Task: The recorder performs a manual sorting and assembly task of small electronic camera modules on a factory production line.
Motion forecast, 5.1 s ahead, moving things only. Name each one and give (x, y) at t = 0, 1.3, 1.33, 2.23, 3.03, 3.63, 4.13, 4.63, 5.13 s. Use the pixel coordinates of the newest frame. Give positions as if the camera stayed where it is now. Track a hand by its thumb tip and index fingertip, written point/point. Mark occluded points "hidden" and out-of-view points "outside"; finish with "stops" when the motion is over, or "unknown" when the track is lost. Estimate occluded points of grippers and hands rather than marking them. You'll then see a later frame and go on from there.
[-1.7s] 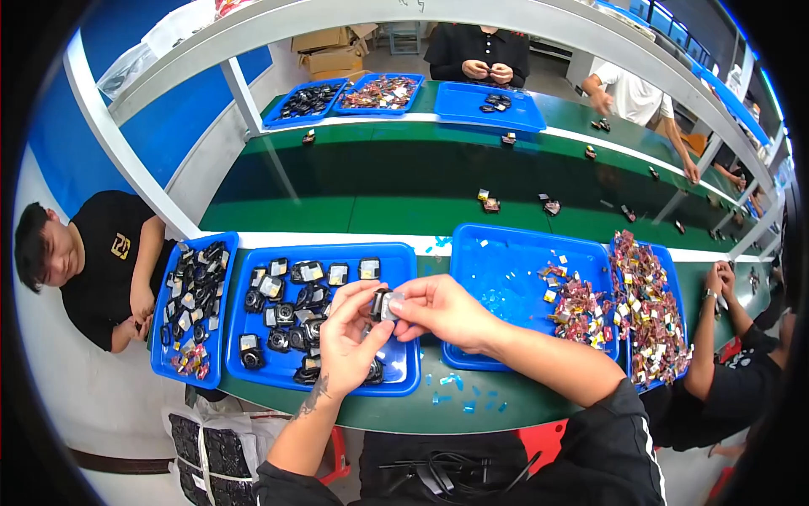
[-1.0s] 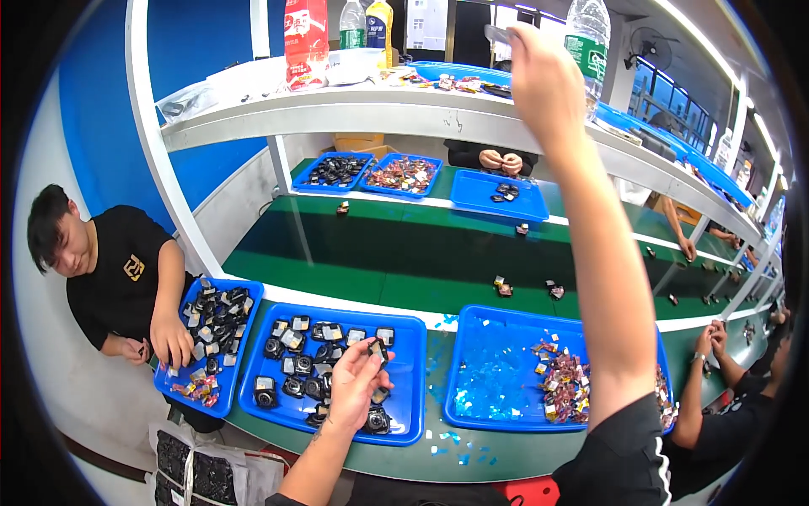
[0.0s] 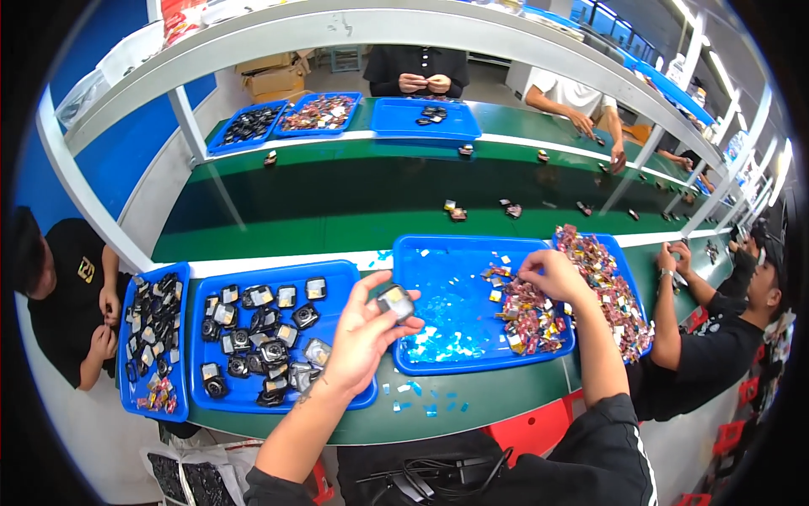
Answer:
black camera module: (396, 304) (391, 323) (391, 321) (379, 320) (393, 308) (396, 309) (392, 303) (382, 311) (393, 322)
small battery with wired circuit: hidden (421, 327) (419, 325) (407, 322) (400, 338) (404, 337) (402, 329) (400, 327) (408, 338)
left hand: (395, 309)/(390, 277) (427, 341)/(424, 333) (426, 340)/(423, 332) (416, 326)/(417, 325) (410, 330)/(402, 286) (414, 338)/(418, 297) (406, 326)/(406, 290) (406, 335)/(419, 315) (418, 342)/(423, 336)
right hand: (526, 275)/(527, 272) (437, 317)/(436, 318) (437, 314)/(436, 311) (445, 317)/(447, 306) (424, 327)/(415, 314) (418, 328)/(419, 322) (419, 341)/(434, 326) (437, 331)/(434, 319) (443, 325)/(442, 320)

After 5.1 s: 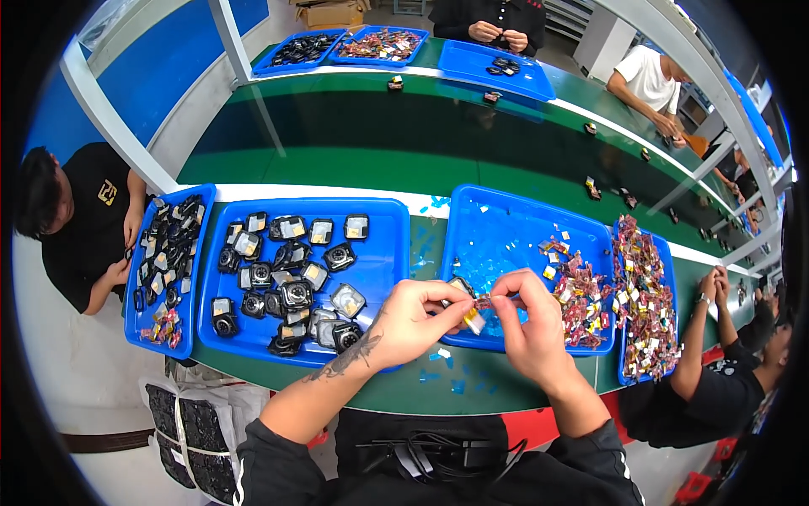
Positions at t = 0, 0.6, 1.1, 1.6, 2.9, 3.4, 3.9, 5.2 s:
black camera module: (458, 291) (465, 294) (464, 298) (497, 183) (532, 176) stops
black camera module: (348, 300) (348, 300) (348, 300) hidden (435, 249) (463, 284) (471, 295) (452, 274)
small battery with wired circuit: (477, 316) (481, 314) (480, 315) (506, 198) (541, 180) stops
small battery with wired circuit: hidden hidden hidden hidden (530, 289) (487, 331) (498, 316) (482, 296)
left hand: (465, 311)/(471, 304) (470, 318)/(483, 277) (470, 315)/(486, 283) (388, 292)/(378, 271) (461, 276)/(470, 262) (485, 333)/(483, 316) (487, 332)/(487, 322) (473, 298)/(480, 287)
right hand: (498, 298)/(499, 292) (494, 300)/(506, 278) (489, 300)/(506, 273) (507, 190)/(513, 160) (551, 275)/(547, 275) (494, 324)/(497, 307) (501, 309)/(505, 299) (492, 292)/(482, 283)

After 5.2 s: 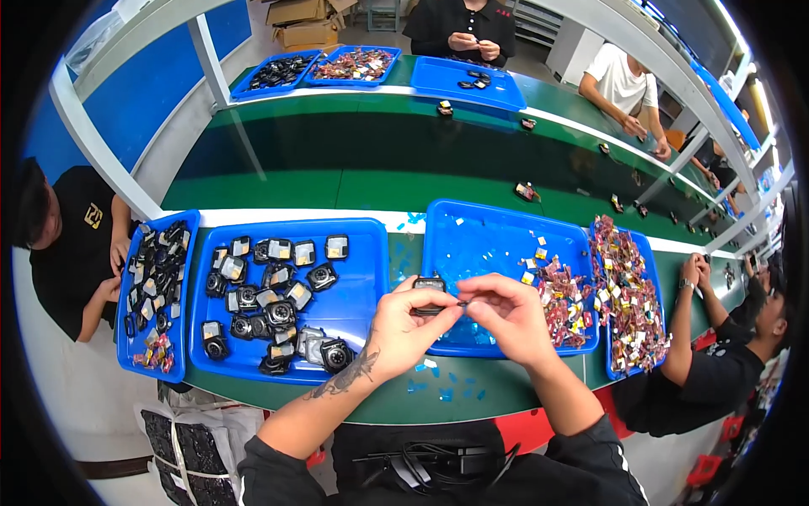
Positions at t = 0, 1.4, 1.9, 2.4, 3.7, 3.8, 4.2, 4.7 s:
black camera module: (430, 287) (468, 284) (465, 285) (465, 288) (458, 290) (455, 290) (448, 289) (427, 288)
small battery with wired circuit: (461, 306) (464, 318) (463, 319) (462, 323) (479, 284) (478, 284) (465, 282) (448, 292)
left hand: (454, 309)/(459, 298) (448, 306)/(455, 280) (454, 312)/(461, 285) (445, 309)/(451, 280) (458, 321)/(462, 291) (460, 321)/(463, 288) (461, 318)/(464, 283) (456, 309)/(447, 265)
right hand: (471, 301)/(460, 294) (470, 304)/(470, 292) (469, 303)/(471, 298) (466, 310)/(495, 302) (471, 311)/(490, 290) (472, 311)/(491, 289) (471, 307)/(494, 281) (466, 303)/(493, 264)

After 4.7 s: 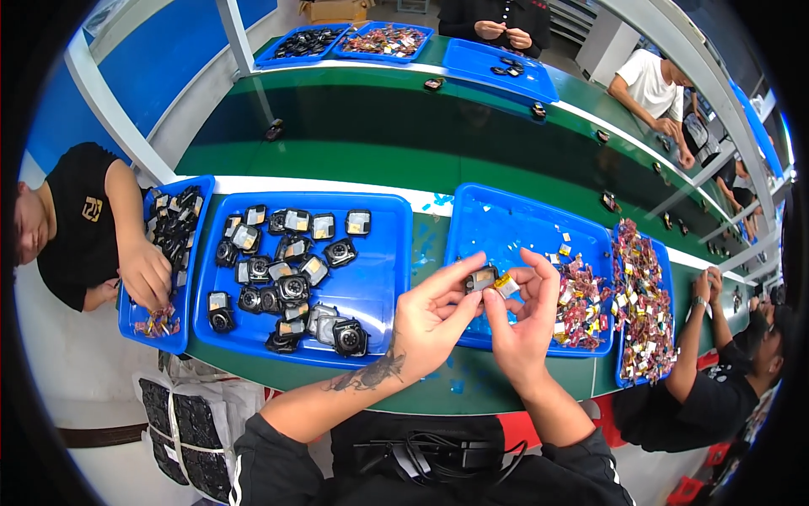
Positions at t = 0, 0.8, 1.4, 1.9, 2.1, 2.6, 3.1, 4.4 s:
black camera module: (480, 280) (504, 170) (552, 177) stops
black camera module: (340, 252) (377, 243) (406, 236) (435, 265) (461, 276) (463, 282) (472, 300) (465, 289)
small battery with wired circuit: (507, 286) (497, 170) (557, 170) stops
small battery with wired circuit: hidden hidden hidden (579, 257) (517, 286) (480, 322) (492, 334) (483, 338)
left hand: (478, 299)/(472, 251) (348, 265)/(342, 240) (384, 226)/(389, 202) (437, 263)/(446, 238) (479, 308)/(495, 283) (488, 339)/(480, 316) (486, 339)/(485, 329) (477, 333)/(487, 315)
right hand: (487, 293)/(519, 255) (498, 180)/(514, 160) (568, 246)/(576, 243) (587, 258)/(586, 245) (545, 292)/(538, 277) (504, 331)/(505, 320) (507, 337)/(500, 325) (488, 327)/(484, 321)

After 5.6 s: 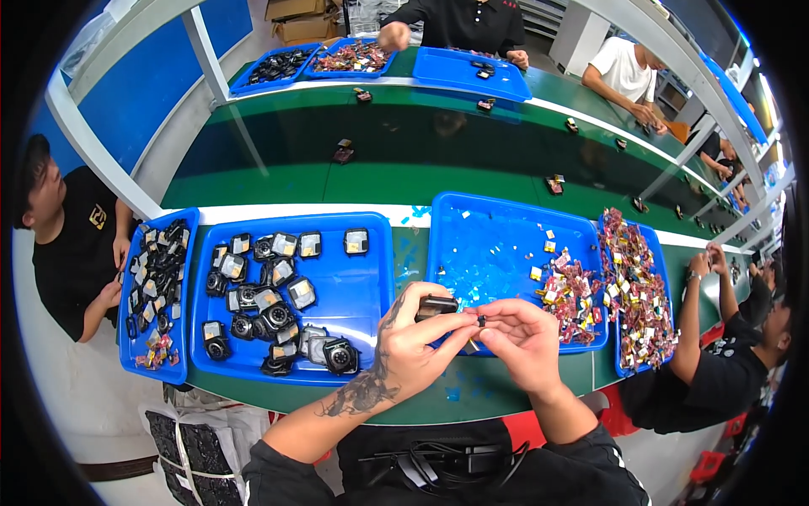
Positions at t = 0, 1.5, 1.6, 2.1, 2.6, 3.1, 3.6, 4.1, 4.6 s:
black camera module: (436, 306) (421, 295) (422, 296) (437, 299) (441, 300) (466, 298) (470, 296) (472, 294) (480, 307)
small battery with wired circuit: (474, 339) (460, 297) (463, 302) (499, 314) (484, 335) (473, 328) (483, 352) (462, 340) (461, 344)
left hand: (470, 330)/(471, 316) (462, 320)/(459, 303) (461, 318)/(459, 304) (448, 301)/(436, 271) (443, 301)/(443, 281) (465, 322)/(473, 283) (461, 311)/(470, 285) (458, 312)/(472, 293) (459, 319)/(475, 305)
right hand: (483, 333)/(480, 308) (512, 299)/(507, 265) (489, 314)/(489, 281) (515, 292)/(507, 287) (492, 322)/(486, 305) (477, 317)/(480, 305) (475, 308)/(481, 302) (474, 308)/(478, 300) (477, 308)/(495, 309)

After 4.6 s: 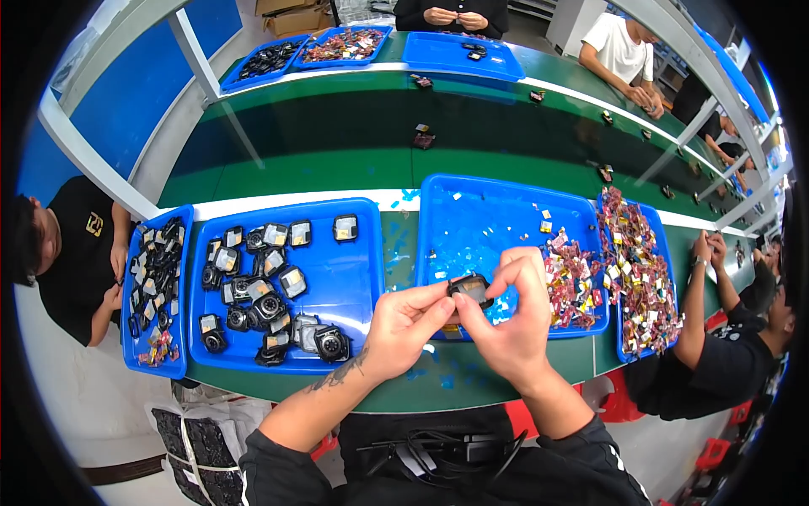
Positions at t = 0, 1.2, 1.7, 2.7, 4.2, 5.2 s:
black camera module: (470, 291) (457, 282) (458, 280) (416, 153) (455, 156) (455, 156)
black camera module: (345, 228) (345, 228) (345, 228) (345, 228) (345, 228) (409, 251)
small battery with wired circuit: (451, 329) (451, 312) (443, 282) (401, 150) (446, 145) (446, 145)
left hand: (449, 303)/(466, 289) (449, 307)/(460, 288) (451, 304)/(458, 278) (454, 305)/(448, 272) (430, 384)/(431, 369) (407, 244)/(409, 235)
right hand: (466, 292)/(485, 292) (486, 296)/(485, 286) (471, 294)/(490, 275) (418, 156)/(431, 124) (464, 364)/(438, 355) (551, 244)/(553, 237)

